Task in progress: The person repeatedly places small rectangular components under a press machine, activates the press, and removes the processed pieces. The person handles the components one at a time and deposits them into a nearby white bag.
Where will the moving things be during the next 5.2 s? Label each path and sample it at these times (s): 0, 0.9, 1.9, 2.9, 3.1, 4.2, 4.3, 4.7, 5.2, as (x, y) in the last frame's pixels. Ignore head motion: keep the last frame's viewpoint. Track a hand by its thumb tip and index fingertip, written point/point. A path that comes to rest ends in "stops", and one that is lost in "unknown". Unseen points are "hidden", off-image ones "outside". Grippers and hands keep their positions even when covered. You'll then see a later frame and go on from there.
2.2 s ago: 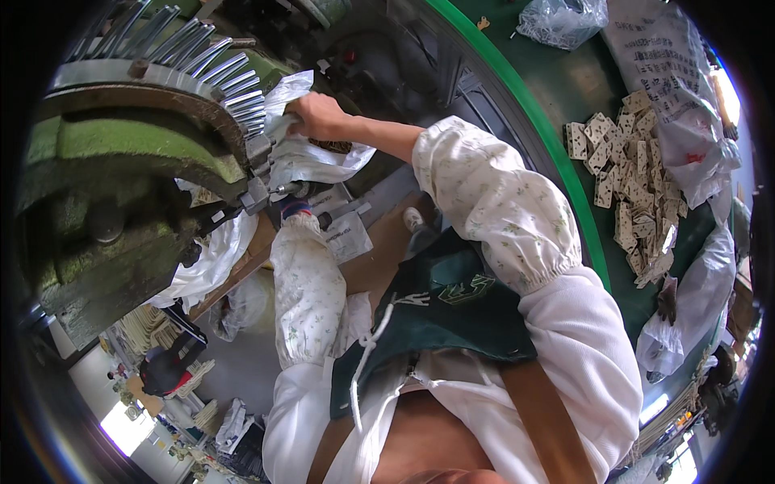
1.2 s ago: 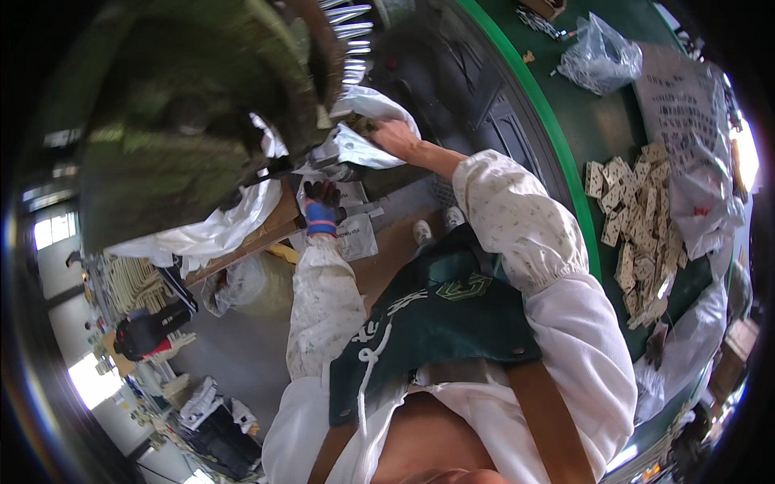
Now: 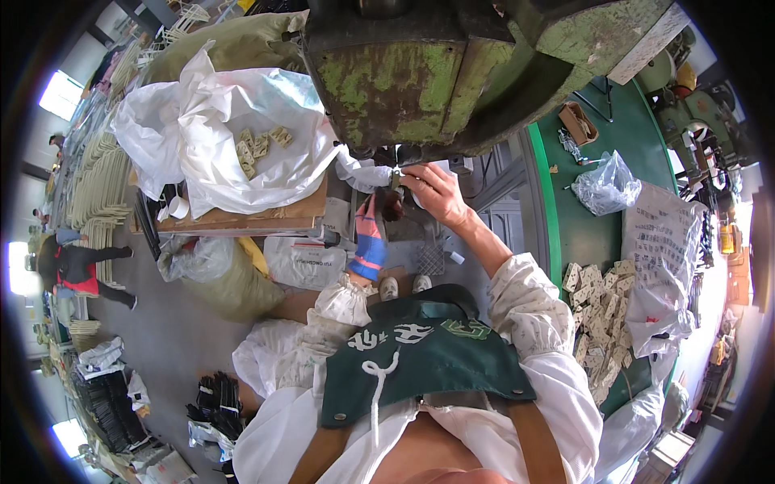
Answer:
beige perforated metal plate: hidden hidden (417, 238) (411, 186) (405, 178) (394, 183) (394, 181) (396, 178) (412, 176)
left hand: (378, 194)/(394, 199) (376, 183)/(380, 189) (404, 245)/(402, 242) (391, 198)/(399, 198) (390, 190)/(385, 191) (387, 189)/(390, 201) (385, 185)/(390, 202) (383, 182)/(390, 195) (393, 185)/(393, 187)
right hand: (416, 188)/(407, 177) (564, 268)/(568, 272) (413, 168)/(412, 159) (443, 194)/(437, 181) (432, 175)/(432, 160) (402, 183)/(405, 174) (405, 176)/(408, 171) (410, 186)/(419, 173) (405, 179)/(416, 174)

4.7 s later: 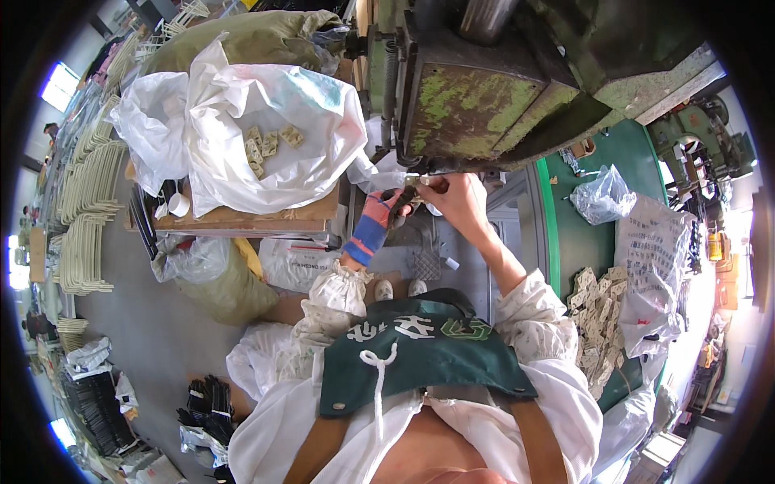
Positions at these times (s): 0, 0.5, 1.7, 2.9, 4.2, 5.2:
beige perforated metal plate: (415, 184) (430, 182) (392, 221) (397, 211) (410, 187) (407, 190)
left hand: (402, 187)/(408, 200) (411, 191)/(409, 193) (375, 226)/(373, 229) (375, 223)/(377, 221) (387, 199)/(392, 198) (385, 204)/(391, 201)
right hand: (428, 192)/(437, 181) (426, 185)/(435, 181) (435, 189)/(432, 187) (438, 172)/(435, 169) (422, 195)/(416, 185) (429, 191)/(428, 191)

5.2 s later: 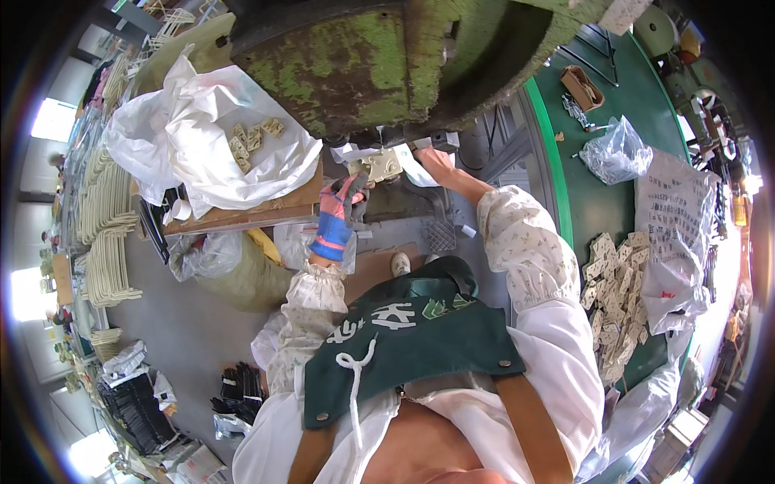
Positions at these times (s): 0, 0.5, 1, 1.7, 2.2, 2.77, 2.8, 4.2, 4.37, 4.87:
small brass-colored metal piece: hidden (421, 152) (410, 155) (389, 161) (400, 163) stops
left hand: (359, 184)/(367, 179) (361, 184)/(369, 183) (360, 181)/(366, 172) (367, 177)/(372, 174) (370, 181)/(375, 173) (368, 183)/(369, 178) (366, 182)/(368, 178) (370, 167)/(371, 165) (368, 170)/(372, 168) (372, 186)/(374, 164)
right hand: (422, 160)/(421, 160) (426, 158)/(419, 152) (428, 138)/(430, 137) (396, 153)/(399, 147) (413, 162)/(416, 154) (395, 165)/(409, 159) (395, 165)/(409, 157) (405, 158)/(417, 162) (409, 157)/(418, 162) (413, 161)/(423, 165)

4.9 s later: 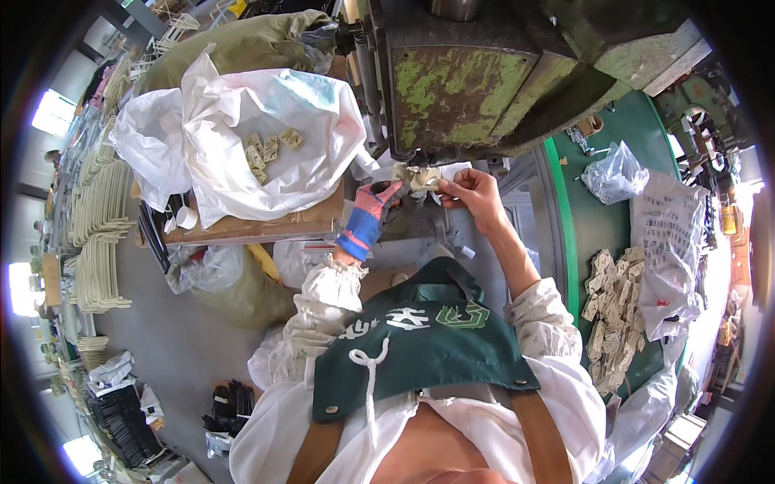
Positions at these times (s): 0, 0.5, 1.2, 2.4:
beige perforated metal plate: (418, 178) (423, 177) (428, 170) (400, 174)
left hand: (396, 203)/(400, 181) (394, 192)/(401, 174) (412, 192)/(412, 166) (378, 199)/(382, 185)
right hand: (443, 180)/(451, 184) (447, 177)/(454, 176) (450, 168)/(453, 165) (482, 187)/(481, 180)

